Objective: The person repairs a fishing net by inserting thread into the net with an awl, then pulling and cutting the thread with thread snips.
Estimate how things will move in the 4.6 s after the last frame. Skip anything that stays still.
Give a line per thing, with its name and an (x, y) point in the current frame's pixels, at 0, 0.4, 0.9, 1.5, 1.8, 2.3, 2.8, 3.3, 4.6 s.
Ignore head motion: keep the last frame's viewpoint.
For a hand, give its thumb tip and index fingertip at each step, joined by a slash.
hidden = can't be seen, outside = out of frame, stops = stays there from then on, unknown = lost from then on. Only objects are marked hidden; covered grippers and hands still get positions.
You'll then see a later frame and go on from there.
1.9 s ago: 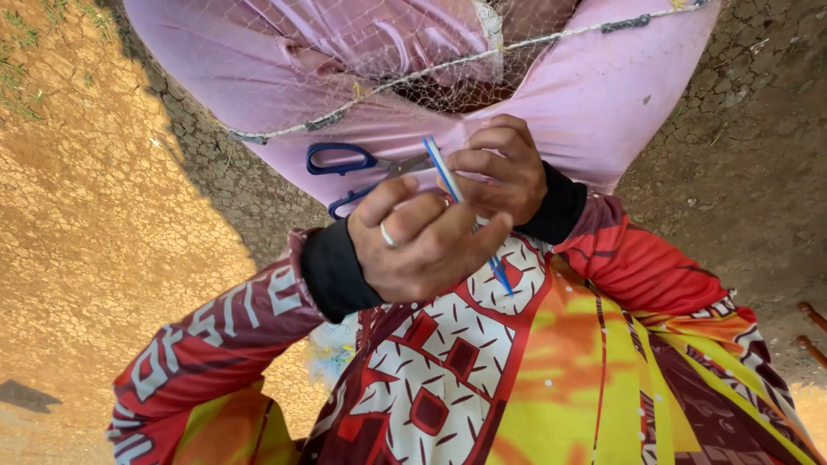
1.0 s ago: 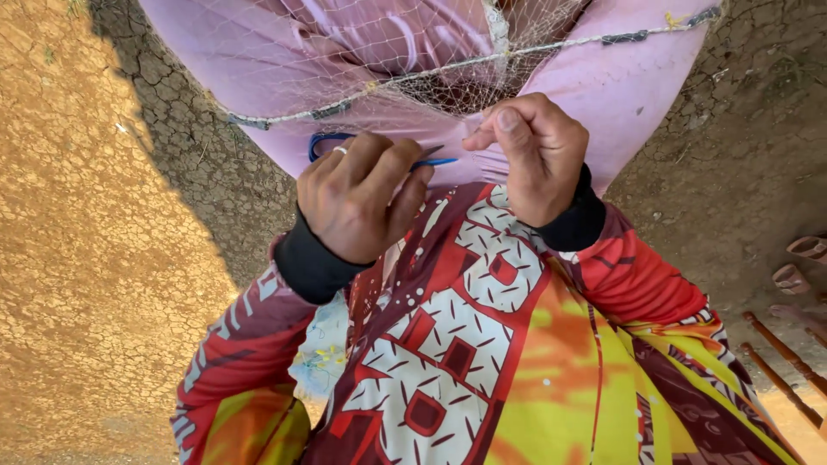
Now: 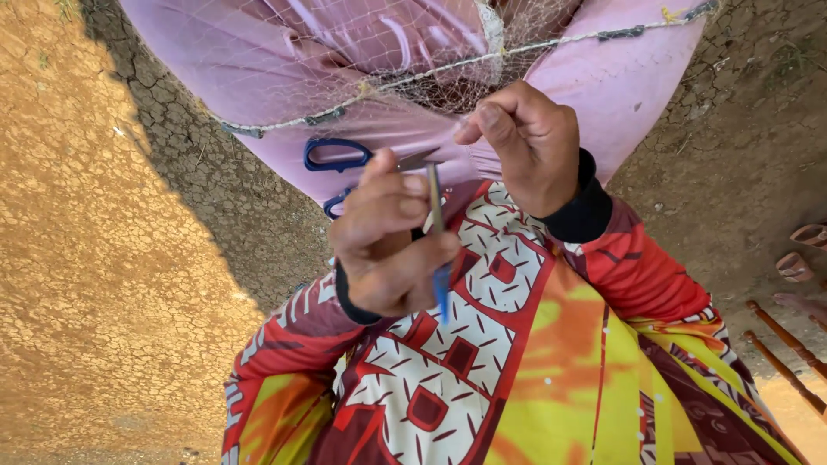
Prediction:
blue netting needle (awl): (439, 243) (401, 238) (449, 263) (453, 268) (455, 265) (540, 255) (451, 146) (456, 134) (446, 85)
fishing net with weighted rope edge: (439, 65) (433, 65) (440, 70) (450, 68) (453, 66) (473, 77) (452, 54) (432, 54) outside
left hand: (455, 229)/(453, 221) (394, 231)/(412, 209) (434, 244)/(430, 248) (440, 251)/(439, 255) (443, 249)/(443, 254) (531, 267)/(538, 232) (436, 147)/(431, 128) (456, 144)/(452, 89) (438, 100)/(399, 61)
right hand: (478, 117)/(477, 127) (468, 149)/(462, 148) (482, 187)/(471, 184) (487, 198)/(478, 196) (484, 198)/(477, 197) (495, 168)/(538, 113) (495, 152)/(524, 87) (486, 136)/(527, 110) (492, 123)/(501, 91)

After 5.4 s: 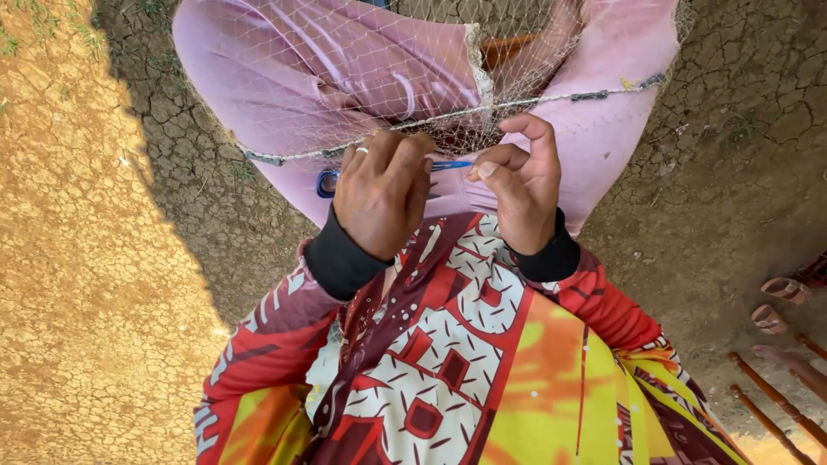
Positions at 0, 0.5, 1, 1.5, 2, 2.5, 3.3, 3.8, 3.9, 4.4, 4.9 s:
blue netting needle (awl): (439, 165) (448, 166) (437, 162) (463, 147) (388, 169) (342, 181) (411, 281) (457, 266) (468, 265) (441, 203) (464, 199)
fishing net with weighted rope edge: (446, 90) (437, 94) (433, 97) (432, 94) (447, 101) (437, 111) (436, 111) (440, 132) (439, 133) (451, 132) (462, 127)
left hand: (429, 160)/(433, 145) (433, 163)/(441, 147) (426, 167)/(425, 164) (465, 165)/(466, 124) (387, 175)/(391, 152) (358, 189)/(345, 167) (410, 278)/(425, 264) (464, 259)/(480, 247) (474, 261)/(486, 245) (431, 211)/(432, 194) (470, 206)/(474, 184)
right hand: (482, 167)/(508, 124) (477, 170)/(505, 126) (475, 167)/(494, 119) (458, 156)/(497, 107) (457, 148)/(472, 111) (457, 153)/(460, 132) (414, 155)/(409, 142) (441, 200)/(439, 188) (444, 199)/(443, 190) (481, 188)/(452, 200) (490, 186)/(445, 200)

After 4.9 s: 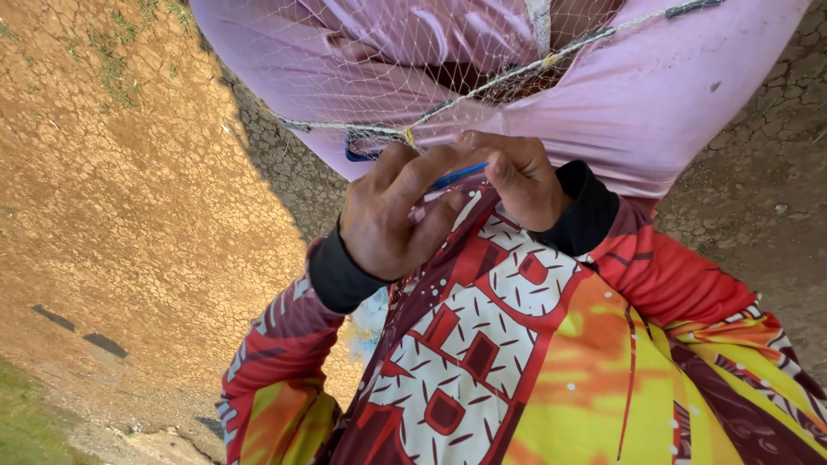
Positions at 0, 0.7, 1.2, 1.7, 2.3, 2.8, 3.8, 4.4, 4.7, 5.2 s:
blue netting needle (awl): (447, 180) (413, 197) (423, 248) (442, 252) (441, 228) (425, 124) (443, 228) (427, 207) (459, 250) (467, 264)
fishing net with weighted rope edge: (459, 84) (472, 87) (470, 88) (473, 87) (469, 89) (475, 77) (474, 95) stops
left hand: (455, 187)/(458, 160) (431, 219)/(425, 192) (434, 245)/(462, 230) (449, 249)/(474, 232) (440, 225)/(452, 206) (462, 128)/(458, 138) (455, 226)/(474, 219) (449, 218)/(468, 212) (463, 244)/(471, 232) (466, 256)/(474, 237)
right hand: (492, 156)/(451, 172) (454, 174)/(453, 153) (459, 167)/(455, 160) (465, 170)/(459, 164) (474, 152)/(464, 144) (478, 143)/(475, 149) (479, 159)/(478, 164) (472, 203)/(475, 206) (476, 210)/(479, 212) (474, 195)/(471, 183)

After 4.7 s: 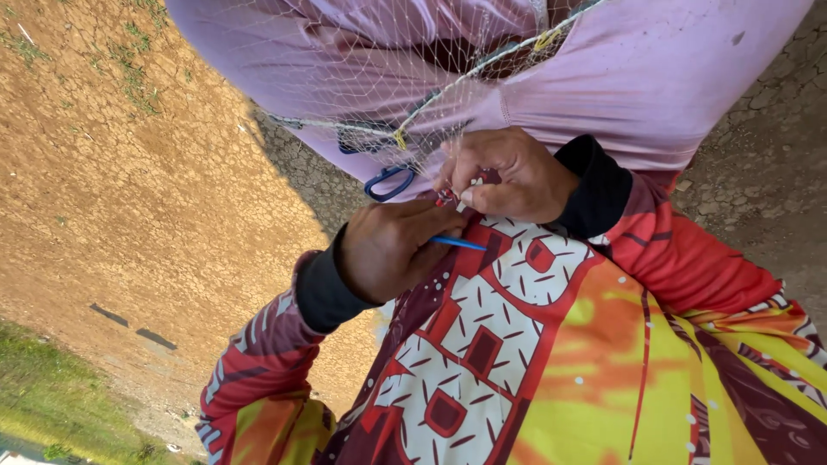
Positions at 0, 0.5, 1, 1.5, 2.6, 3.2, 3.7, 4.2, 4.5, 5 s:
blue netting needle (awl): (445, 240) (453, 255) (445, 271) (450, 280) (519, 265) (478, 276) (465, 163) (468, 162) (469, 160) (554, 193)
left hand: (448, 234)/(456, 221) (452, 246)/(459, 226) (447, 254)/(459, 232) (449, 265)/(459, 244) (490, 232)/(498, 217) (455, 261)/(446, 249) (433, 156)/(446, 139) (424, 151)/(435, 139) (422, 156)/(436, 135) (525, 193)/(519, 165)
right hand: (461, 198)/(465, 200) (458, 182)/(454, 169) (447, 179)/(444, 172) (446, 171)/(444, 168) (455, 188)/(450, 172) (452, 183)/(449, 175) (454, 178)/(447, 168) (453, 180)/(445, 168) (454, 180)/(446, 167) (457, 184)/(472, 161)

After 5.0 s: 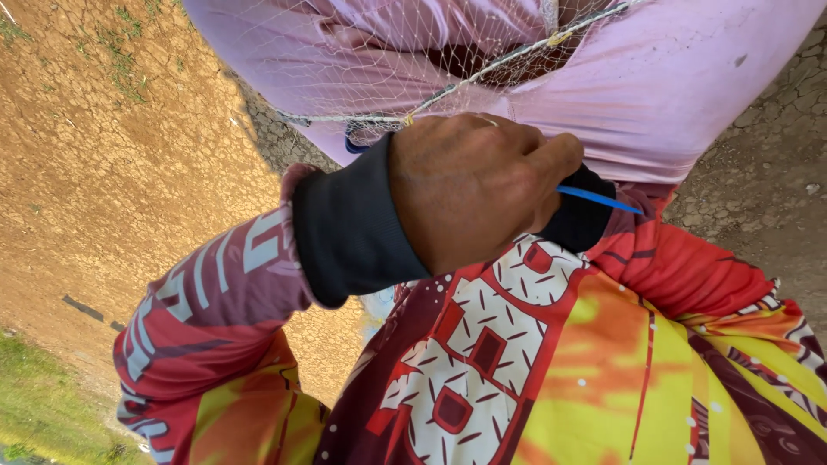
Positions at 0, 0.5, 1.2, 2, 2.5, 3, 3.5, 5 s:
blue netting needle (awl): (576, 192) (614, 97) (672, 332) hidden hidden hidden (663, 194) (421, 219)
fishing net with weighted rope edge: (459, 71) (416, 20) (428, 55) outside outside outside (487, 7) (447, 73)
left hand: (546, 192)/(542, 164) (587, 108)/(549, 93) (546, 248)/(588, 206) (538, 144)/(544, 109) (536, 92)/(507, 92) (510, 88)/(494, 74) (607, 158)/(635, 144) (434, 185)/(433, 153)
right hand: (470, 183)/(485, 161) (484, 154)/(510, 176) (490, 137)/(485, 140) (488, 157)/(483, 155) (446, 179)/(440, 180) (440, 170)/(420, 155) (444, 154)/(430, 148) (483, 166)/(486, 175)

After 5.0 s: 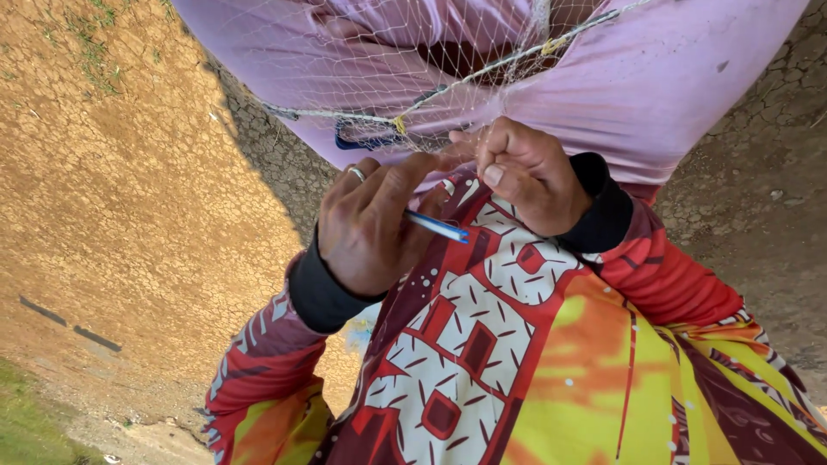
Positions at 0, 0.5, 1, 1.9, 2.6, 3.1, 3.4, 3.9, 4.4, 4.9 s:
blue netting needle (awl): (426, 222) (449, 235) (455, 240) (433, 216) (427, 249) (419, 247) (419, 244) (453, 207) (365, 165) (396, 167)
left hand: (439, 188)/(440, 155) (442, 206)/(449, 201) (453, 212)/(459, 204) (438, 192)/(446, 179) (455, 232)/(468, 227) (452, 230)/(462, 225) (459, 236)/(469, 218) (458, 216)/(471, 175) (369, 169)/(361, 154) (332, 186)/(379, 158)
right hand: (487, 169)/(488, 178) (468, 183)/(472, 189) (467, 170)/(466, 165) (481, 175)/(481, 176) (470, 183)/(467, 175) (467, 178)/(465, 174) (461, 181)/(464, 172) (478, 167)/(469, 167) (486, 154)/(471, 162) (484, 147)/(472, 157)

